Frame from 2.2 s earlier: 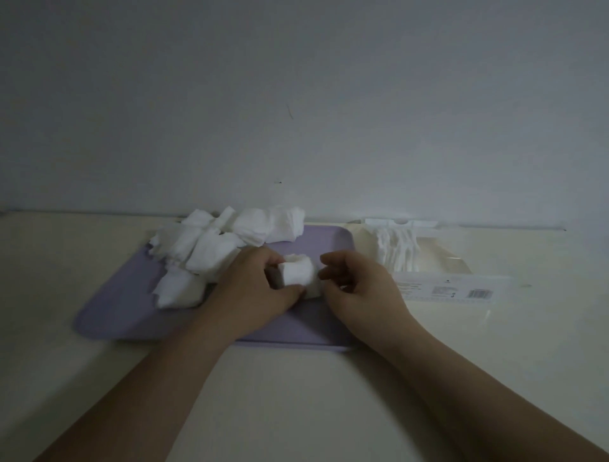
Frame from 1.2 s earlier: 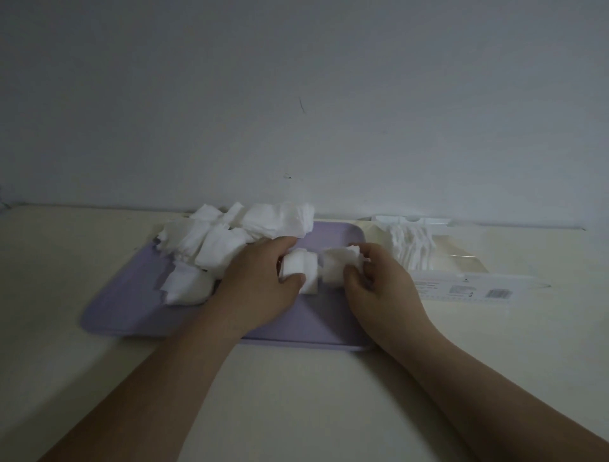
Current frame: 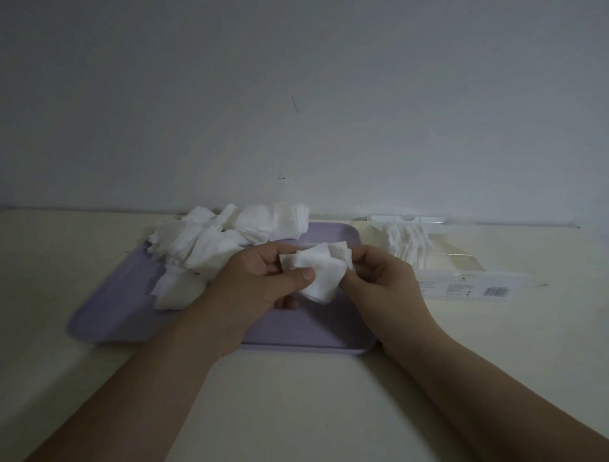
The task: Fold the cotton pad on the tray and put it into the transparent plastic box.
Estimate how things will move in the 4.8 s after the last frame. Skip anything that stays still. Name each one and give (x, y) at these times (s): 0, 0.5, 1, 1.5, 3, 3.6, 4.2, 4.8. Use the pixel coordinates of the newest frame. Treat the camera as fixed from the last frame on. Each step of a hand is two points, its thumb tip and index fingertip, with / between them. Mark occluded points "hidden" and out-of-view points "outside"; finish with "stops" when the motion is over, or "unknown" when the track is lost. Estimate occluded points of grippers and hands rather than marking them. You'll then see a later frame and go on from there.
white cotton pad stack: (322, 269) (318, 274) (323, 270) (332, 264) (316, 273) (318, 269) (315, 273) (311, 283)
left hand: (308, 274)/(311, 260) (310, 280)/(308, 262) (317, 275)/(304, 259) (313, 269)/(303, 266) (290, 258)/(297, 270) (283, 257)/(292, 258) (301, 261)/(309, 266) (302, 268)/(310, 271)
right hand: (334, 265)/(328, 258) (332, 268)/(320, 260) (334, 268)/(325, 267) (353, 246)/(344, 256) (330, 282)/(322, 252) (335, 279)/(336, 276) (327, 279)/(327, 258) (322, 288)/(315, 249)

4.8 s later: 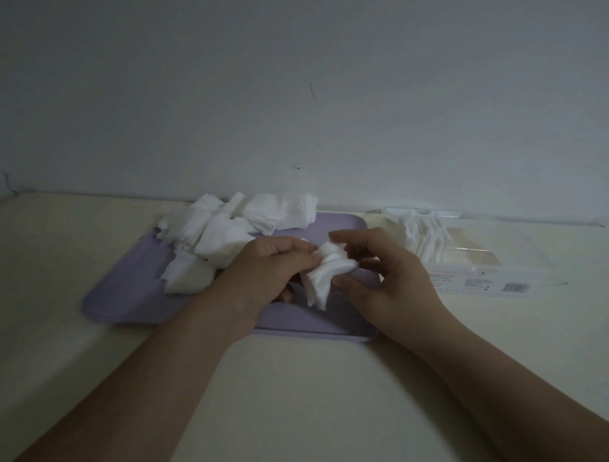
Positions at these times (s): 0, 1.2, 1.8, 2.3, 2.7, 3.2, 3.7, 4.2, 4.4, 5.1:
white cotton pad stack: (326, 272) (332, 275) (330, 278) (333, 272) (341, 266) (336, 266) (333, 276) (333, 272) (332, 269) (350, 244)
left hand: (317, 257)/(326, 259) (319, 270)/(331, 258) (312, 268)/(317, 251) (297, 267)/(295, 238) (317, 263)/(304, 231) (321, 270)/(324, 253) (322, 278)/(318, 266) (329, 281)/(325, 265) (327, 278)/(322, 261) (335, 250)/(338, 257)
right hand: (337, 278)/(331, 238) (350, 272)/(341, 260) (331, 277)/(332, 262) (346, 272)/(334, 242) (348, 270)/(350, 239) (349, 273)/(342, 255) (349, 269)/(338, 259) (345, 281)/(336, 258) (347, 278)/(341, 239) (356, 242)/(350, 237)

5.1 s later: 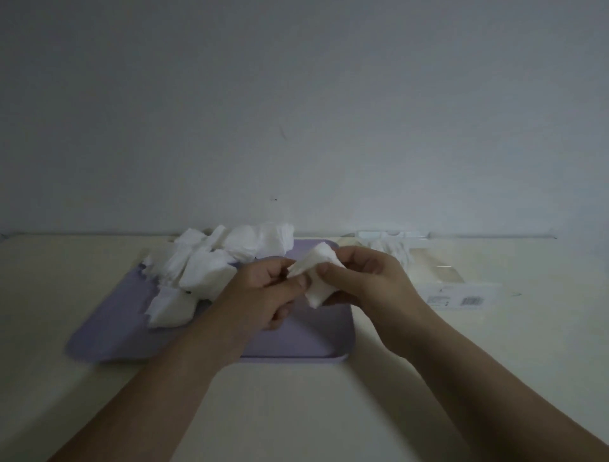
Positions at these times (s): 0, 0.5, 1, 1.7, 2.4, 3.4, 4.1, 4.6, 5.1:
white cotton pad stack: (317, 272) (437, 237) (419, 266) hidden hidden hidden hidden hidden hidden
white cotton pad stack: (172, 308) (172, 308) (172, 308) (172, 308) hidden (268, 319) (281, 301) (284, 290) (286, 299)
left hand: (304, 278)/(308, 284) (397, 265)/(391, 238) (399, 267)/(392, 257) (372, 263)/(374, 246) (250, 303)/(239, 264) (263, 312)/(276, 279) (277, 285)/(279, 279) (278, 282)/(268, 278) (282, 288)/(276, 285)
right hand: (321, 270)/(315, 266) (437, 231)/(448, 245) (426, 268)/(429, 274) (431, 249)/(416, 230) (316, 307)/(304, 286) (305, 295)/(318, 285) (295, 308)/(287, 296) (300, 297)/(312, 305) (306, 299)/(297, 303)

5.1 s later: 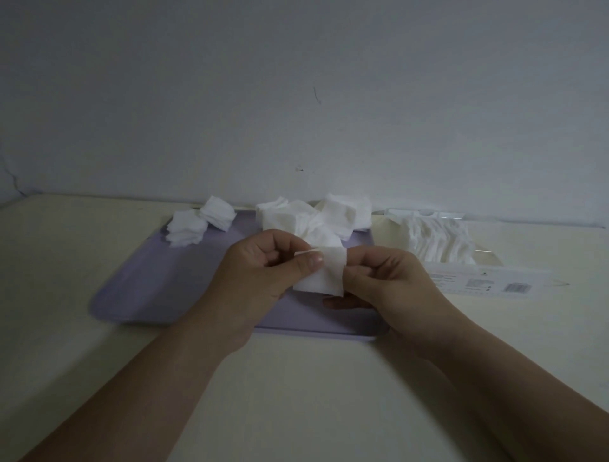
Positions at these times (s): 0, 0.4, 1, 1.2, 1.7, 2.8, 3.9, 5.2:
white cotton pad stack: (320, 271) (327, 269) (371, 248) (373, 252) (364, 250) (338, 254) (338, 255) (330, 273)
left hand: (316, 260)/(310, 256) (330, 262)/(305, 251) (313, 246)/(298, 233) (330, 253)/(319, 241) (316, 253)/(308, 235) (318, 253)/(318, 240) (330, 264)/(321, 246) (331, 286)/(320, 271)
right hand: (339, 273)/(329, 278) (330, 271)/(330, 280) (369, 246)/(369, 245) (369, 246)/(371, 246) (364, 248)/(366, 249) (355, 248)/(334, 254) (347, 259)/(333, 250) (342, 280)/(334, 241)

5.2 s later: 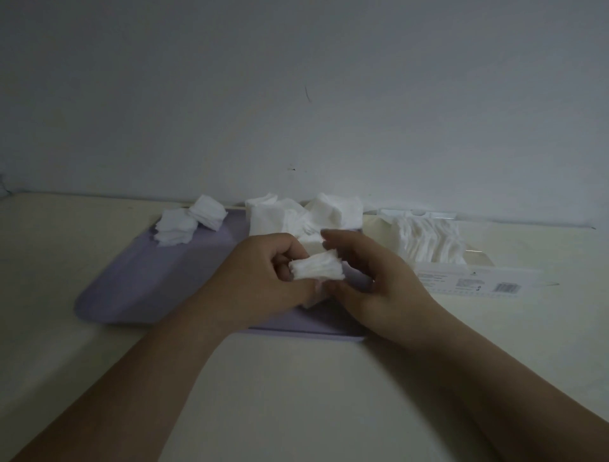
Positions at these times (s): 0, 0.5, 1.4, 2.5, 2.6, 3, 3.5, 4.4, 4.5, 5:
white cotton pad stack: (317, 271) (315, 270) (493, 193) (459, 244) hidden hidden hidden hidden hidden hidden
white cotton pad stack: hidden hidden (342, 242) (342, 242) (342, 242) (342, 242) (325, 242) (318, 257) (315, 259) (327, 271)
left hand: (320, 286)/(308, 270) (322, 287)/(309, 275) (415, 227)/(415, 218) (431, 248)/(431, 242) (420, 238)/(418, 227) (297, 251)/(284, 241) (330, 254)/(309, 261) (306, 265)/(317, 248) (303, 261)/(312, 248) (312, 281)/(321, 256)
right hand: (331, 280)/(323, 240) (334, 279)/(322, 244) (493, 188)/(506, 203) (480, 251)/(469, 244) (484, 249)/(473, 233) (431, 244)/(400, 231) (350, 273)/(337, 240) (343, 275)/(326, 256) (344, 276)/(328, 260) (352, 269)/(338, 263)

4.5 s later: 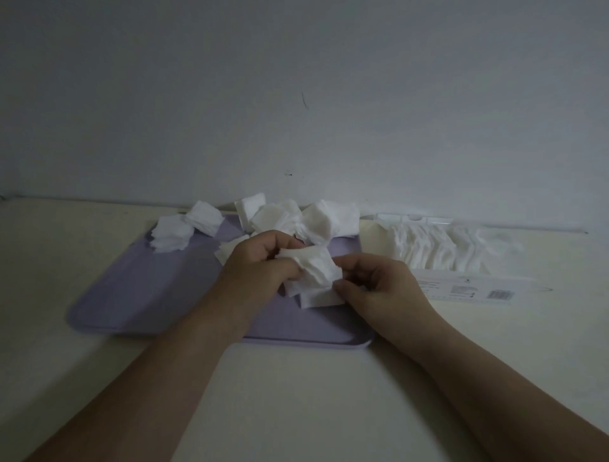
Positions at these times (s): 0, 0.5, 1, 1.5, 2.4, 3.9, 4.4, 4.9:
white cotton pad stack: (312, 273) (324, 285) (326, 272) (323, 277) (324, 282) (328, 277) (331, 276) (337, 276)
white cotton pad stack: (230, 251) (230, 251) (230, 251) (230, 251) (230, 251) (272, 290) (278, 273) (292, 258)
left hand: (300, 269)/(308, 257) (309, 290)/(318, 264) (311, 274)/(306, 253) (317, 283)/(313, 268) (322, 285)/(314, 273) (281, 290)/(273, 261) (291, 264)/(285, 257) (288, 237)/(295, 243)
right hand: (341, 283)/(325, 268) (349, 277)/(335, 271) (334, 282)/(333, 264) (342, 274)/(334, 262) (338, 275)/(329, 261) (334, 276)/(332, 245) (336, 274)/(336, 245) (336, 270)/(339, 244)

